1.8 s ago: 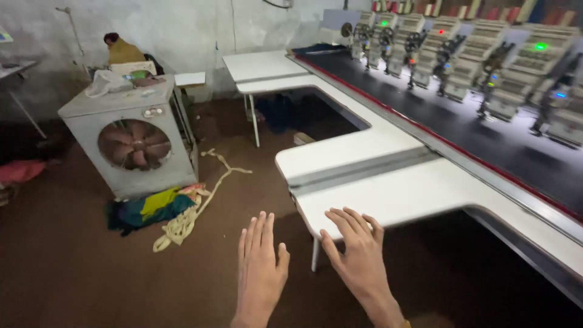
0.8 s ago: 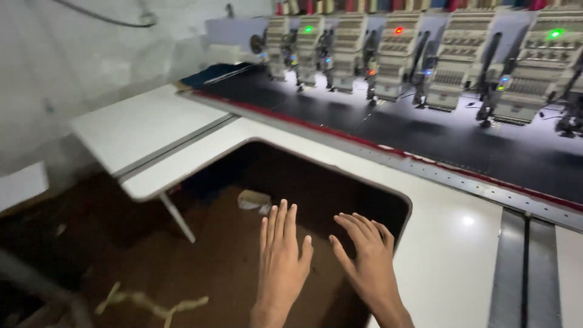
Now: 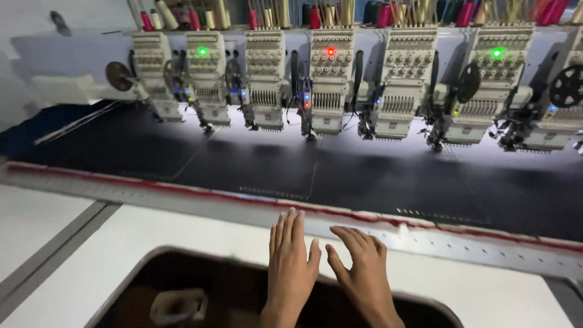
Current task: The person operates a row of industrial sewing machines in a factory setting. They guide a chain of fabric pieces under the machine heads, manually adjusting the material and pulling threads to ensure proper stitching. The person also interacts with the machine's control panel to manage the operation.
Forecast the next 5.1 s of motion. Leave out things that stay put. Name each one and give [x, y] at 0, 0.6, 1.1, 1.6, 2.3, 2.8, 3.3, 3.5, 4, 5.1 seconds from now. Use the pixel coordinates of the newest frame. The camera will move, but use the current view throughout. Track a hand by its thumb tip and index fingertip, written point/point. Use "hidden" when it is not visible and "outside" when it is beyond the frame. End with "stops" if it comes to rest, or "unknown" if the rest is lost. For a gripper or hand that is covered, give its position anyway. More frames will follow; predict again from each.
left hand: [314, 241]/[301, 213] [336, 244]/[329, 232] [364, 161]/[365, 157] [362, 156]/[365, 154] [360, 175]/[362, 176] [359, 183]/[358, 183] [362, 170]/[362, 168] [358, 185]/[353, 183] [361, 166]/[363, 169] [365, 169]/[367, 168]
right hand: [328, 250]/[331, 230] [348, 252]/[349, 242] [375, 151]/[380, 148] [363, 194]/[363, 194] [368, 161]/[368, 165] [366, 166]/[365, 169] [372, 184]/[373, 181] [363, 178]/[357, 163] [367, 167]/[366, 170] [366, 158]/[365, 158]

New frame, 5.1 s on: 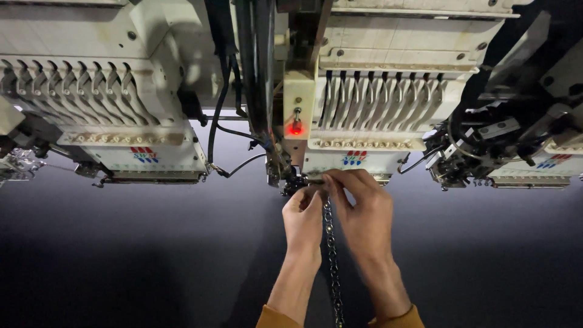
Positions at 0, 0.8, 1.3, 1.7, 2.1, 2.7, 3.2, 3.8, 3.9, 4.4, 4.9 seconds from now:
thin dark embroidery thread: [322, 184] [315, 186] [291, 218] [302, 201] [306, 225] [302, 219] [312, 216] [324, 223] [313, 213] [316, 243] [308, 214]
left hand: [324, 189]/[328, 186] [311, 193]/[312, 190] [232, 215]/[235, 217] [291, 216]/[294, 216] [292, 242]/[309, 241] [283, 220]/[292, 222] [305, 228]/[310, 239] [313, 208]/[317, 208] [308, 213]/[313, 214] [309, 247]/[314, 254] [302, 215]/[307, 215]
right hand: [328, 177]/[324, 176] [321, 184]/[320, 181] [310, 229]/[310, 239] [309, 191]/[307, 211] [306, 214]/[322, 221] [312, 214]/[312, 215] [316, 203]/[315, 205] [350, 259]/[345, 264] [345, 235]/[337, 226] [321, 204]/[307, 265] [315, 214]/[311, 219]

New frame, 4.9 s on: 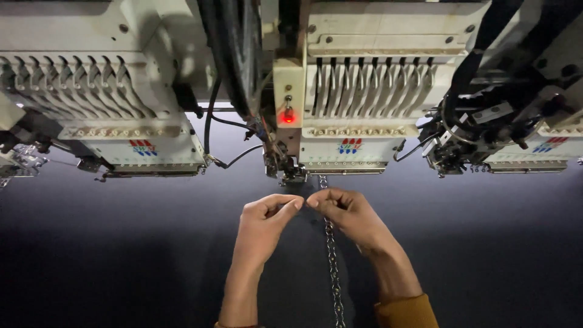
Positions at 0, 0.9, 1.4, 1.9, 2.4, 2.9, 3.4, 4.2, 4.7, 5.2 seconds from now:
thin dark embroidery thread: [305, 201] [290, 201] [302, 202] [315, 218] [308, 217] [297, 206] [308, 201] [307, 209] [295, 214] [297, 211]
left hand: [299, 202]/[304, 202] [259, 188]/[265, 201] [295, 199]/[297, 202] [314, 203]/[322, 210] [302, 232]/[307, 234] [283, 198]/[290, 203] [297, 216]/[306, 224] [303, 212]/[306, 210] [295, 216]/[290, 236] [292, 212]/[296, 209]
right hand: [313, 202]/[309, 206] [310, 200]/[307, 203] [312, 201]/[307, 202] [293, 260]/[304, 268] [307, 202]/[313, 209] [306, 202]/[308, 204] [310, 197]/[309, 196] [329, 213]/[309, 203] [296, 213]/[292, 240] [302, 215]/[302, 218]

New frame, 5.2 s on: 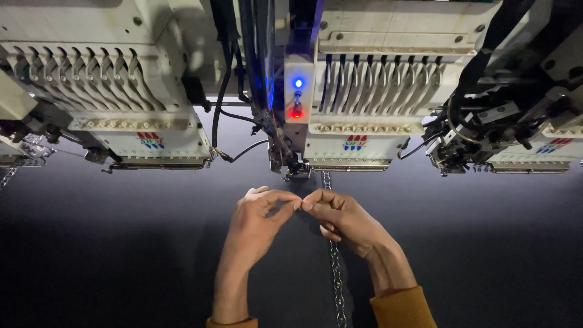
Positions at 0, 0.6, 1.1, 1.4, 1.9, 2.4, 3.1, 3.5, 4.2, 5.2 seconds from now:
thin dark embroidery thread: [302, 203] [303, 199] [308, 199] [305, 202] [305, 204] [300, 190] [312, 176] [313, 176] [317, 175] [305, 198]
left hand: [297, 204]/[301, 201] [291, 189]/[297, 215] [303, 189]/[304, 216] [296, 196]/[301, 209] [297, 201]/[301, 209] [284, 185]/[285, 198] [293, 188]/[289, 197] [294, 189]/[291, 196] [297, 193]/[294, 192] [294, 180]/[298, 219]
right hand: [306, 207]/[306, 210] [313, 201]/[309, 199] [313, 201]/[311, 201] [317, 203]/[311, 204] [313, 205]/[308, 202] [306, 190]/[307, 188] [318, 175]/[322, 181] [320, 174]/[322, 180] [322, 174]/[325, 177] [310, 199]/[305, 196]

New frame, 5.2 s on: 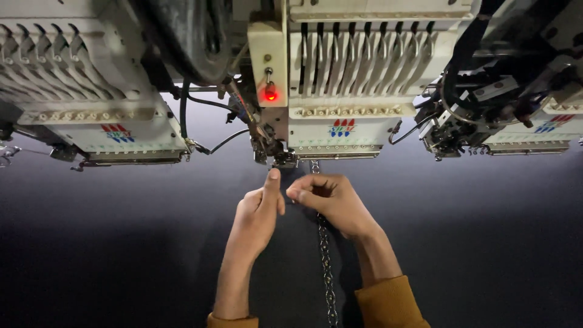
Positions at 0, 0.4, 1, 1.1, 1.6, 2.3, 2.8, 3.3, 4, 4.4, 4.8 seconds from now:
thin dark embroidery thread: [288, 192] [287, 195] [284, 195] [284, 195] [288, 168] [303, 164] stops
left hand: [275, 172]/[282, 215] [278, 192]/[283, 200] [274, 188]/[276, 199] [264, 182]/[267, 194] [243, 179]/[248, 196] [281, 190]/[278, 195] [282, 189]/[278, 192] [293, 164]/[293, 160] [297, 164]/[291, 162] [296, 163]/[293, 159] [297, 164]/[293, 167]
right hand: [293, 192]/[289, 190] [292, 195]/[288, 191] [289, 197]/[287, 195] [290, 196]/[288, 194] [291, 167]/[295, 174] [308, 165]/[310, 172] [305, 163]/[311, 172] [309, 162]/[314, 169] [310, 161]/[312, 164] stops

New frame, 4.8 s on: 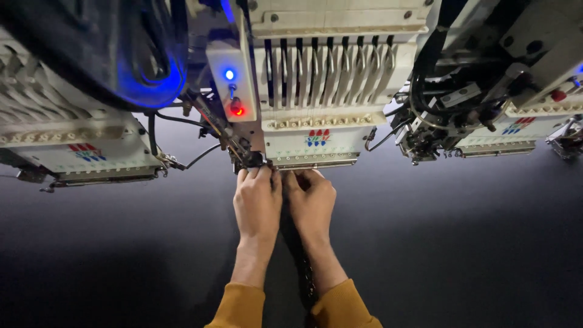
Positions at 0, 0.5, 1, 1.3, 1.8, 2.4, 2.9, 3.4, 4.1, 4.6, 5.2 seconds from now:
thin dark embroidery thread: [281, 172] [264, 179] [276, 174] [275, 173] [252, 188] [243, 204] [254, 203] [268, 195] [258, 183] [258, 176] hidden
left hand: [275, 174]/[271, 177] [244, 190]/[246, 181] [272, 173]/[270, 176] [271, 175]/[271, 174] [240, 198]/[243, 193] [191, 228]/[199, 216] [241, 218]/[240, 222] [252, 223]/[249, 229] [238, 215]/[236, 214] [239, 204]/[232, 199] [281, 296]/[280, 258]
right hand: [288, 170]/[290, 173] [283, 186]/[285, 175] [290, 189]/[286, 175] [294, 192]/[286, 176] [295, 190]/[280, 174] [292, 189]/[278, 176] [292, 188]/[277, 173] [290, 189]/[284, 181] [285, 162]/[278, 161] [281, 166]/[271, 157] [332, 261]/[306, 243]

